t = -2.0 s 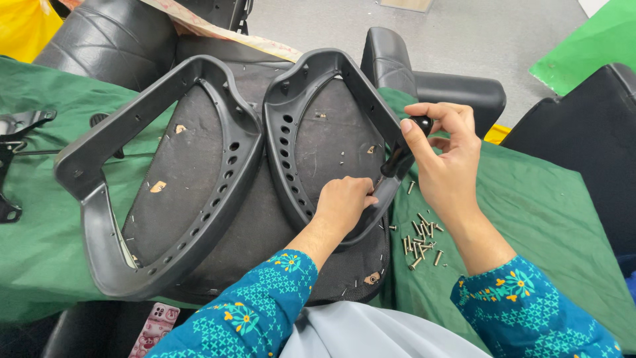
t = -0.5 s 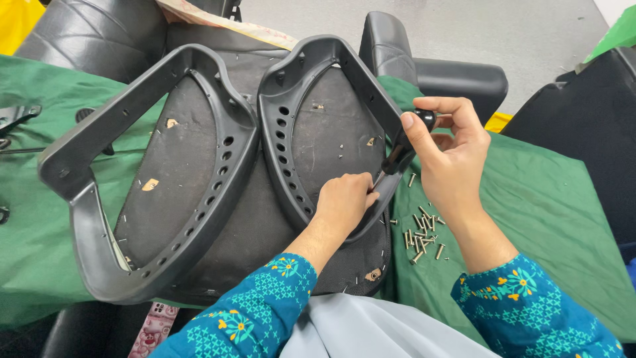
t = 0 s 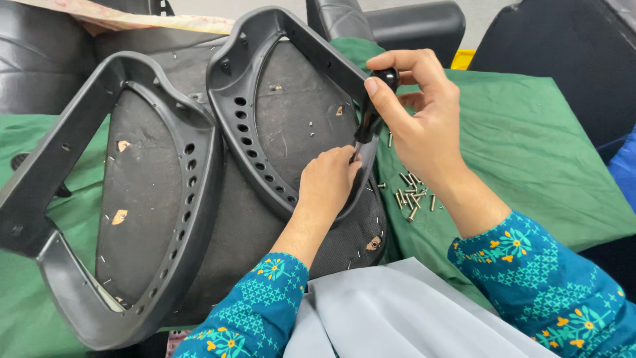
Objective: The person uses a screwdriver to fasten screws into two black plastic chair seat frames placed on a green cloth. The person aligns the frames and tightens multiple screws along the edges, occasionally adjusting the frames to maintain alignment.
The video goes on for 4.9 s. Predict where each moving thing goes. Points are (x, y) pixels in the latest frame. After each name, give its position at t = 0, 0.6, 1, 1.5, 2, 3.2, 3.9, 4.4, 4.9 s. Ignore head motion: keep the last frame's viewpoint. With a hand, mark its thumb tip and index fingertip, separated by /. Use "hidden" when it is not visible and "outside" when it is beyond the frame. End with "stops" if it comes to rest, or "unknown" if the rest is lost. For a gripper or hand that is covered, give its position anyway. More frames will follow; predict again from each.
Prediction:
black-handled screwdriver: (372, 115) (381, 118) (372, 126) (371, 125) (360, 133) (371, 122) (376, 127) stops
left hand: (362, 163)/(350, 161) (362, 162)/(354, 158) (361, 184)/(352, 155) (362, 183)/(347, 162) (369, 194)/(343, 165) (366, 197)/(345, 172) (367, 190)/(344, 174) (364, 188)/(341, 170) (363, 198)/(342, 169)
right hand: (370, 82)/(373, 68) (375, 86)/(385, 73) (370, 95)/(367, 80) (372, 81)/(382, 77) (357, 98)/(362, 87) (370, 94)/(377, 80) (376, 102)/(377, 74) (386, 104)/(387, 88) (373, 117)/(373, 99)

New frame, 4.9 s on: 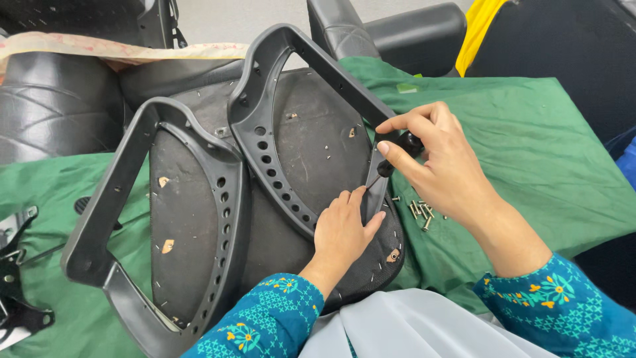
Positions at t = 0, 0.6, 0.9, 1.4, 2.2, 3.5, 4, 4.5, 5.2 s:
black-handled screwdriver: (392, 161) (391, 168) (397, 176) (407, 189) (416, 191) (398, 199) (402, 201) (400, 203) (398, 209)
black plastic armrest frame: (268, 165) (268, 165) (274, 173) (286, 175) (291, 185) (287, 171) stops
left hand: (383, 215)/(360, 187) (384, 215)/(361, 188) (389, 223)/(356, 214) (381, 234)/(358, 221) (380, 239)/(361, 214) (379, 238)/(358, 218) stops
right hand: (385, 151)/(384, 132) (393, 142)/(401, 132) (402, 155)/(406, 131) (402, 177)/(409, 143) (428, 169)/(420, 163) (392, 174)/(407, 162) (399, 174)/(409, 158) (397, 175)/(398, 164) (397, 176)/(400, 166)

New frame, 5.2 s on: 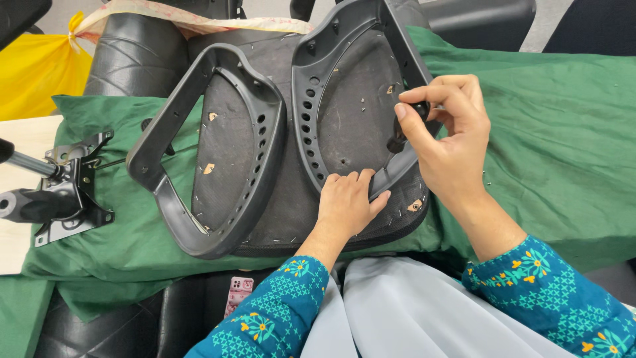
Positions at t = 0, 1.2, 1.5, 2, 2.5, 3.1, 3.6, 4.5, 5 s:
black-handled screwdriver: (399, 139) (401, 136) (402, 140) (399, 133) (404, 134) (400, 133) (405, 127) (403, 136) (403, 136)
right hand: (401, 106)/(405, 94) (411, 110)/(407, 93) (402, 116)/(410, 102) (409, 111)/(403, 92) (416, 113)/(415, 97) (412, 110)/(404, 92) (422, 105)/(424, 85) (402, 102)/(405, 89) (400, 101)/(408, 93)

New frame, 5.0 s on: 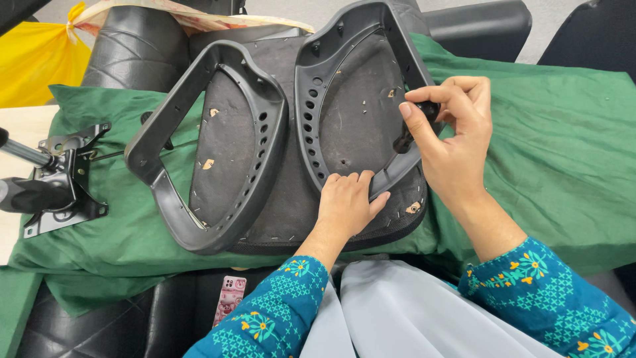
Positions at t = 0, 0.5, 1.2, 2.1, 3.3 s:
right hand: (404, 104)/(412, 96) (400, 107)/(411, 101) (413, 113)/(409, 102) (388, 118)/(398, 96) (393, 114)/(401, 103)

